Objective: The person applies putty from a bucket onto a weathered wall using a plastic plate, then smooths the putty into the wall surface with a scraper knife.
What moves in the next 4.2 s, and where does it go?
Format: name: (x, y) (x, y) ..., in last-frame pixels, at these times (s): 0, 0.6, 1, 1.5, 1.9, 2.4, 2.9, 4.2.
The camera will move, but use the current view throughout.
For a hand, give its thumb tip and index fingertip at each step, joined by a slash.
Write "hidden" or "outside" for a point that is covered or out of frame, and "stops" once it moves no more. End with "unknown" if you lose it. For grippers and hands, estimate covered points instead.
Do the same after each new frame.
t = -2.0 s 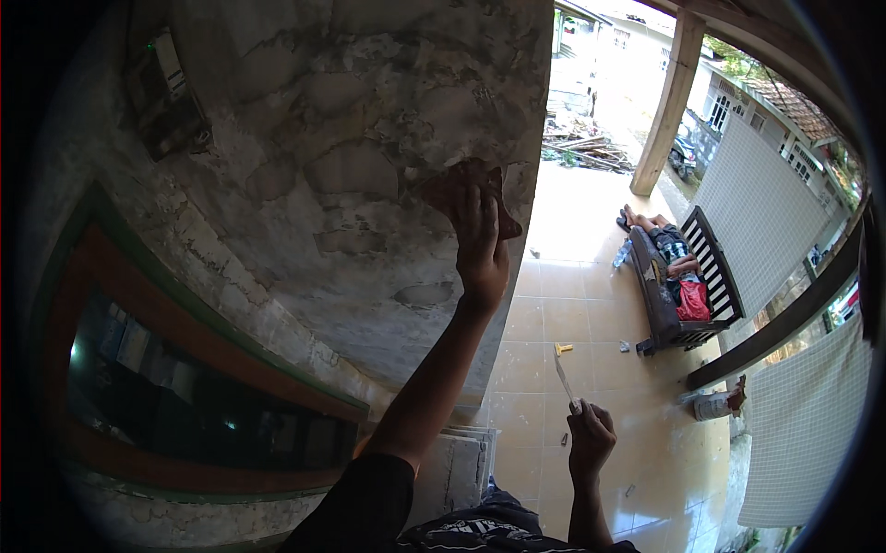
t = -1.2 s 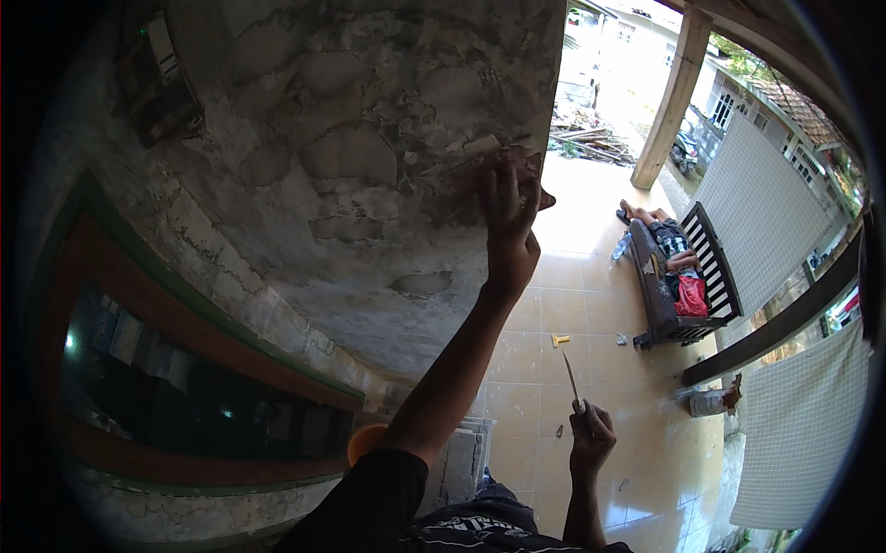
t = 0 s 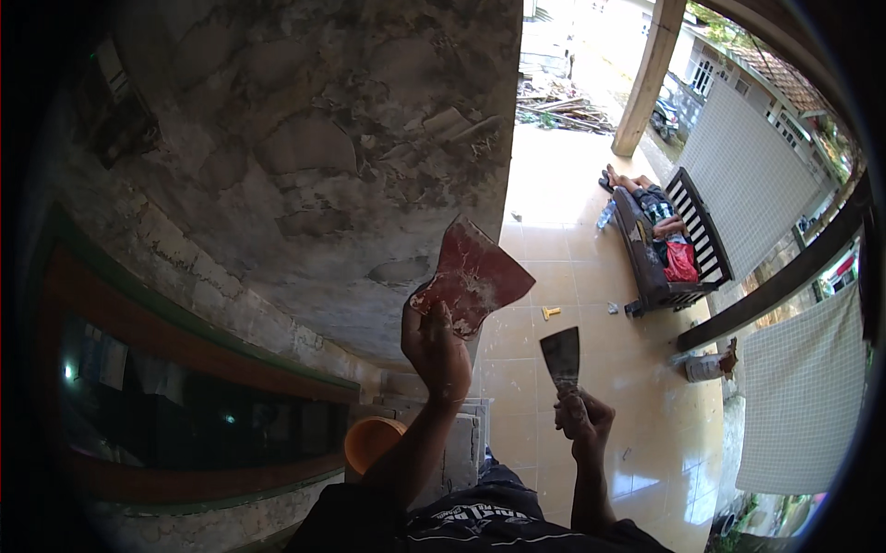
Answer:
red plastic putty plate: (471, 276) (457, 303) (444, 311) (467, 375) (391, 261) (490, 160) (442, 186) (310, 417)
metal scraper knife: (563, 368) (517, 366) (495, 362) (509, 337) (537, 361) (583, 377) (584, 373) (393, 430)
left hand: (438, 306)/(437, 290) (422, 329)/(422, 310) (410, 340)/(407, 321) (431, 366)/(435, 349) (383, 292)/(381, 270) (530, 185)/(542, 158) (482, 246)/(483, 221) (289, 440)/(285, 426)
right hand: (579, 392)/(564, 395) (547, 393)/(534, 396) (528, 389)/(515, 391) (528, 372)/(536, 354) (550, 390)/(559, 374) (585, 410)/(593, 396) (582, 406)/(588, 393) (418, 437)/(410, 429)

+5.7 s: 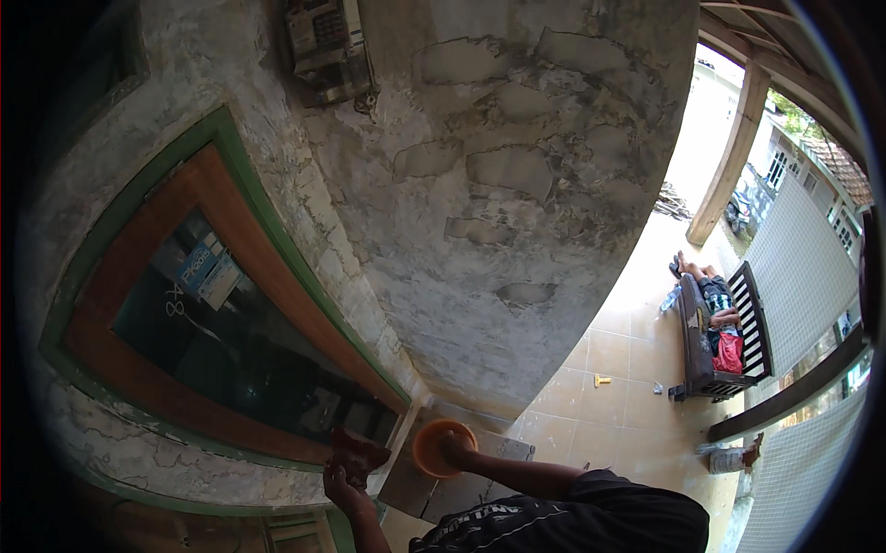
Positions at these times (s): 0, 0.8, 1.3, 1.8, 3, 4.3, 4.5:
red plastic putty plate: (357, 455) (350, 468) (349, 483) (342, 489) (346, 480) (370, 444) (374, 447)
left hand: (339, 467)/(331, 455) (333, 476)/(333, 475) (334, 494)/(331, 492) (325, 501)/(324, 498) (333, 495)/(327, 492) (348, 452)/(348, 447) (356, 454)/(357, 448)
right hand: (441, 452)/(442, 448) (441, 449)/(444, 445) (443, 456)/(445, 456) (443, 456)/(448, 456) (444, 452)/(447, 453) (447, 460)/(460, 452) (449, 454)/(460, 452)

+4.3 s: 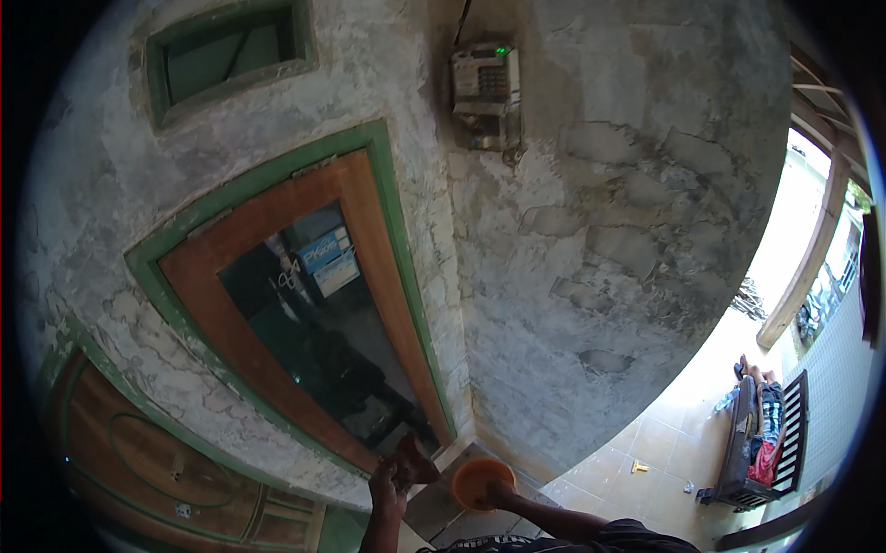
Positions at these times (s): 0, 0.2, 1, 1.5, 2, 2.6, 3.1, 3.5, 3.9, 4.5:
red plastic putty plate: (414, 463) (418, 466) (440, 487) (462, 502) (463, 493) (464, 489) (463, 450) (478, 474) (470, 484) (447, 444)
metal scraper knife: hidden hidden (504, 499) (505, 492) (515, 496) (509, 492) (512, 479) (519, 465) (502, 464) (507, 474)
left hand: (391, 465)/(392, 460) (399, 468)/(401, 463) (420, 485)/(422, 479) (441, 495)/(446, 492) (445, 480)/(452, 479) (447, 470)/(458, 469) (448, 463)/(445, 452) (472, 478)/(473, 468) (451, 472)/(455, 460) (422, 454)/(426, 439)
right hand: (475, 501)/(489, 497) (481, 495)/(491, 496) (526, 505)/(528, 506) (521, 506)/(519, 500) (539, 503)/(539, 493) (533, 491)/(535, 508) (535, 489)/(533, 505) (545, 473)/(537, 494) (537, 482)/(539, 466) (541, 493)/(531, 496)

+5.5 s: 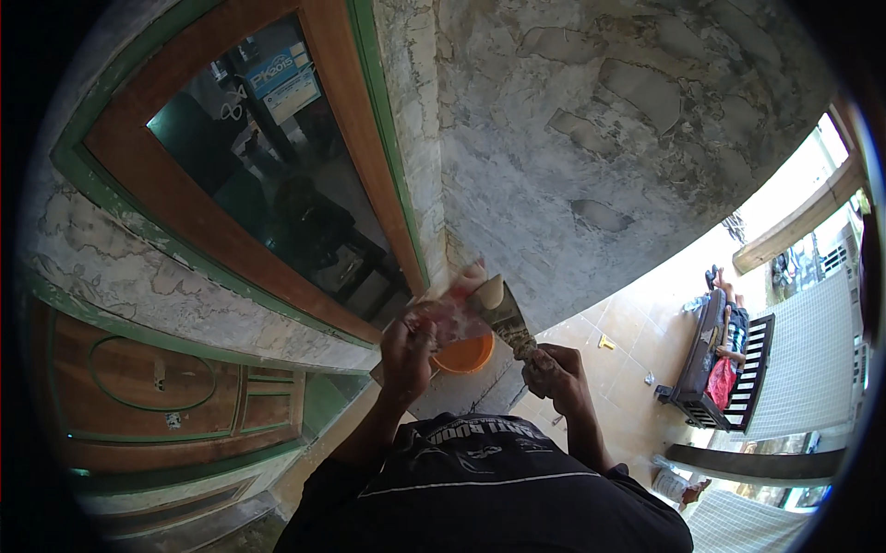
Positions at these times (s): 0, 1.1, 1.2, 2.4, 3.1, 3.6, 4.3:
red plastic putty plate: (454, 307) (432, 308) (434, 310) (438, 319) (430, 351) (226, 251) hidden
metal scraper knife: (507, 319) (498, 343) (498, 343) (499, 338) (485, 328) (487, 317) (456, 281)
left hand: (430, 325)/(434, 312) (403, 318)/(409, 301) (408, 321)/(414, 305) (405, 326)/(415, 311) (391, 337)/(404, 324) (198, 293)/(195, 287) unknown
right hand: (541, 350)/(523, 365) (537, 365)/(524, 375) (536, 364)/(525, 378) (541, 361)/(530, 375) (525, 343)/(528, 331) (507, 332)/(506, 319) (494, 311)/(494, 298)

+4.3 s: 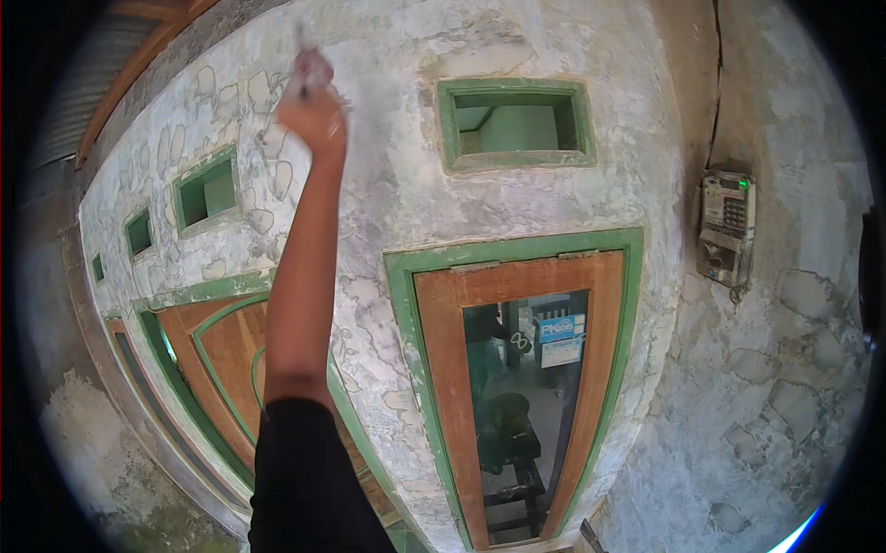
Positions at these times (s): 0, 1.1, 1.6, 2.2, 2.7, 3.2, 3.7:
red plastic putty plate: (310, 69) (370, 24) (359, 124) (396, 109) (350, 24) (438, 189) (549, 431)
metal scraper knife: (591, 536) (624, 522) (630, 526) (624, 538) (633, 541) (634, 541) (590, 501)
left hand: (316, 79)/(315, 61) (387, 48)/(384, 44) (371, 160)/(377, 124) (411, 147)/(419, 118) (371, 32)/(378, 6) (438, 227)/(453, 198) (504, 429)/(514, 425)
right hand: outside outside/(635, 547) outside/(639, 549) outside/(628, 550) outside/(633, 550) outside (616, 530)/(597, 530)

